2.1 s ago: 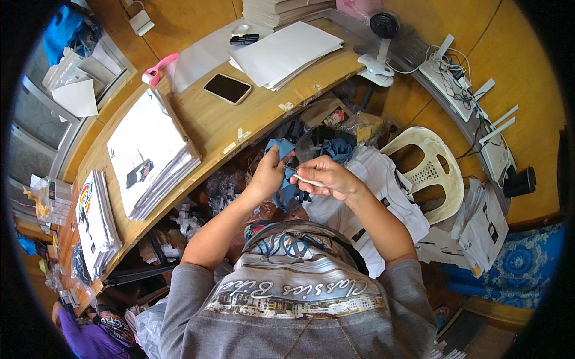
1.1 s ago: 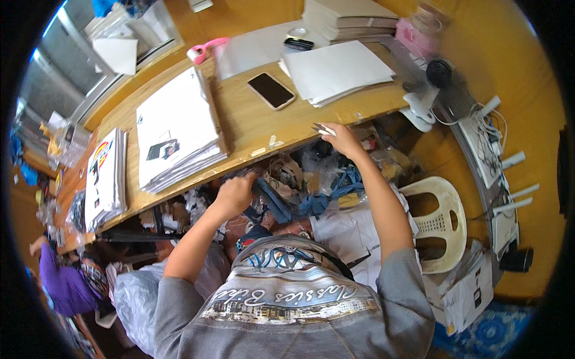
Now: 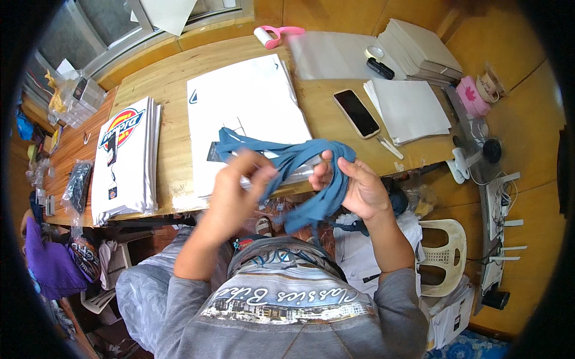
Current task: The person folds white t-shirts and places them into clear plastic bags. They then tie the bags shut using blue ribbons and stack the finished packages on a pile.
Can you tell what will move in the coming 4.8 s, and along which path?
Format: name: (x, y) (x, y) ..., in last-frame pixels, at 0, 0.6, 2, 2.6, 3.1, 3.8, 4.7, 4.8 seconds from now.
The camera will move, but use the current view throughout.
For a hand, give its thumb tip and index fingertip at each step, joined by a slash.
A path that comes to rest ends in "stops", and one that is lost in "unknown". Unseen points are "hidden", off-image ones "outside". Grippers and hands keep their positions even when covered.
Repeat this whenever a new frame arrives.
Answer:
bunch of blue ribbons: (301, 166) (267, 145) (383, 61) stops
single blue ribbon: hidden hidden (227, 71) (189, 138) (182, 152) (167, 110) (244, 138) (299, 107)
left hand: (270, 178)/(267, 162) (162, 94)/(176, 93) (173, 88)/(177, 94) (199, 123)/(201, 130) (176, 150)/(183, 151) (120, 76)/(116, 81) (313, 130)/(311, 132) (306, 118)/(306, 123)
right hand: (345, 160)/(325, 154) (306, 118)/(289, 117) (281, 61)/(281, 66) (298, 89)/(294, 94) (331, 138)/(333, 142) (326, 116)/(321, 121) (334, 138)/(332, 135) (348, 141)/(347, 139)

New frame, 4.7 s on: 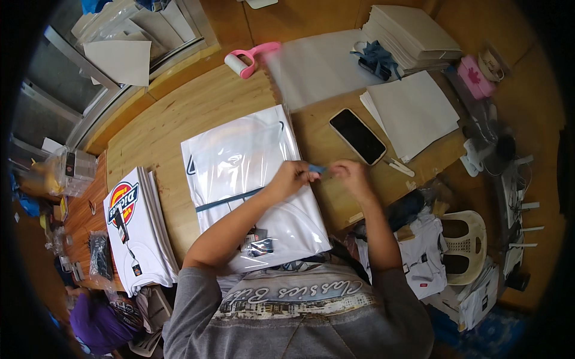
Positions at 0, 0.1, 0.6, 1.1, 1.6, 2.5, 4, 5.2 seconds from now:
single blue ribbon: (244, 196) (294, 150) (329, 164) (174, 221) (177, 209) (253, 194) (324, 176) (293, 173)
left hand: (315, 174)/(313, 175) (305, 162)/(306, 167) (204, 183)/(203, 177) (148, 226)/(158, 233) (148, 195)/(141, 184) (316, 184)/(313, 176) (310, 184)/(315, 178) (286, 174)/(286, 180)
right hand: (339, 170)/(335, 167) (354, 170)/(352, 168) (326, 162)/(326, 161) (343, 157)/(340, 156) (318, 176)/(315, 164) (339, 165)/(336, 165) (330, 172)/(329, 169) (333, 155)/(329, 165)

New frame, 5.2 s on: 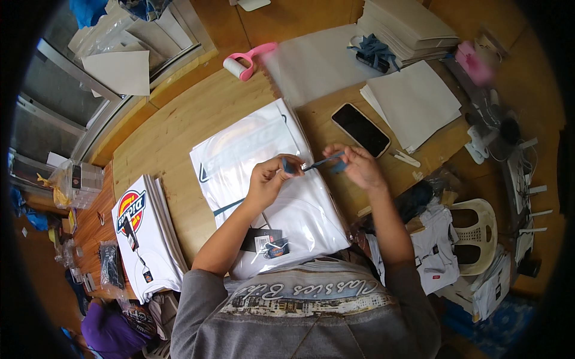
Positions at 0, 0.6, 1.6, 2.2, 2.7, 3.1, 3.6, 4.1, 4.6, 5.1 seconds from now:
single blue ribbon: (301, 168) (347, 169) (246, 197) (236, 201) (273, 163) (282, 160) (274, 199) (272, 199) (294, 206) (273, 199)
left hand: (294, 169)/(294, 175) (337, 165)/(333, 167) (293, 160)/(295, 159) (298, 163)/(297, 160) (300, 163)/(299, 164) (302, 180)/(299, 175) (299, 177)/(302, 175) (303, 183)/(305, 182) (303, 177)/(308, 168) (296, 183)/(296, 179)
right hand: (339, 149)/(336, 159) (309, 182)/(310, 173) (317, 132)/(313, 139) (297, 127)/(297, 133) (308, 168)/(309, 166) (313, 195)/(312, 195) (317, 165)/(308, 158) (313, 166)/(305, 161) (308, 174)/(308, 162) (311, 166)/(308, 163)

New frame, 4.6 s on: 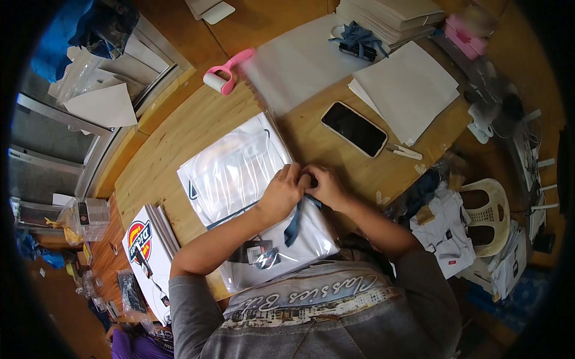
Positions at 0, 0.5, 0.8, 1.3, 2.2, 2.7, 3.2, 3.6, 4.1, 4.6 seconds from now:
single blue ribbon: (293, 220) (271, 216) (272, 217) (278, 219) (241, 205) (226, 228) (294, 201) (335, 239) (429, 355) hidden
stack of bagged white t-shirts: (253, 199) (253, 199) (253, 199) (253, 199) (219, 155) (217, 185) (223, 166) (309, 199) (423, 344) hidden
left hand: (298, 190)/(302, 180) (292, 197)/(291, 194) (293, 196)/(292, 193) (287, 203)/(292, 199) (181, 229)/(173, 210) (137, 286)/(108, 208) (188, 221)/(178, 207) (251, 196)/(247, 172) (414, 318)/(424, 302) unknown
right hand: (303, 185)/(302, 173) (304, 177)/(301, 174) (304, 174)/(298, 171) (306, 160)/(305, 161) (281, 192)/(286, 159) (331, 194)/(342, 127) (282, 206)/(287, 178) (342, 260)/(347, 241) outside unknown

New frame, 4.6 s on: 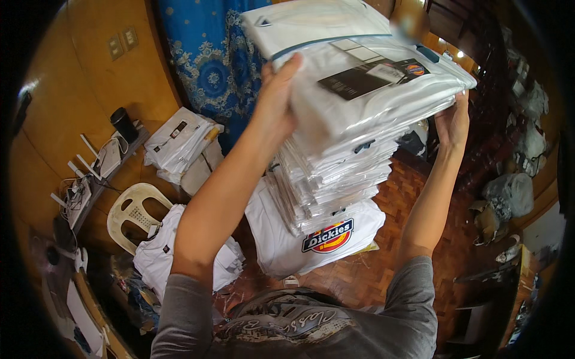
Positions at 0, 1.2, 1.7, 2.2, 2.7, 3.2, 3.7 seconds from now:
single blue ribbon: (350, 38) (351, 104) (351, 104) hidden hidden hidden hidden
stack of bagged white t-shirts: (352, 67) (346, 111) (346, 111) hidden hidden hidden hidden
left hand: (300, 56)/(295, 54) (248, 174)/(235, 152) (237, 320)/(226, 312) unknown
right hand: (462, 90)/(453, 76) (437, 109)/(436, 95) unknown

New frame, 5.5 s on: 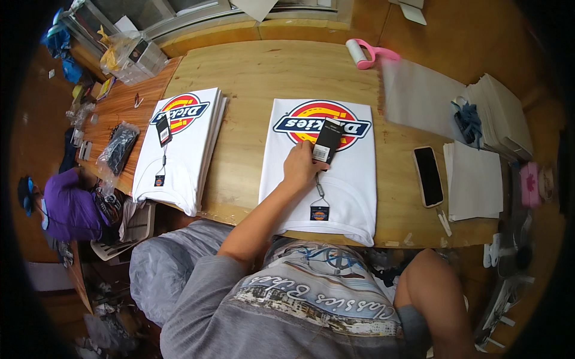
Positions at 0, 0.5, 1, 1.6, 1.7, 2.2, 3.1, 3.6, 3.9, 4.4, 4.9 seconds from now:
translucent white paper sheet: (474, 180) (474, 180) (477, 181) (462, 151) (381, 100) (319, 108) (321, 111) (321, 111) (321, 111) (316, 119) (315, 133)
black smartphone in beige case: (429, 176) (429, 176) (429, 176) (429, 176) (429, 176) (429, 176) (427, 170) (320, 146) (328, 151) (328, 151) (324, 162)
left hand: (326, 168)/(311, 152) (318, 177)/(306, 163) (315, 176)/(305, 162) (327, 176)/(331, 173) (336, 187)/(340, 178) (308, 157)/(304, 145) (293, 154)/(290, 130) (288, 145)/(288, 130) (308, 119)/(309, 114) (294, 117)/(292, 109) (258, 153)/(272, 147)

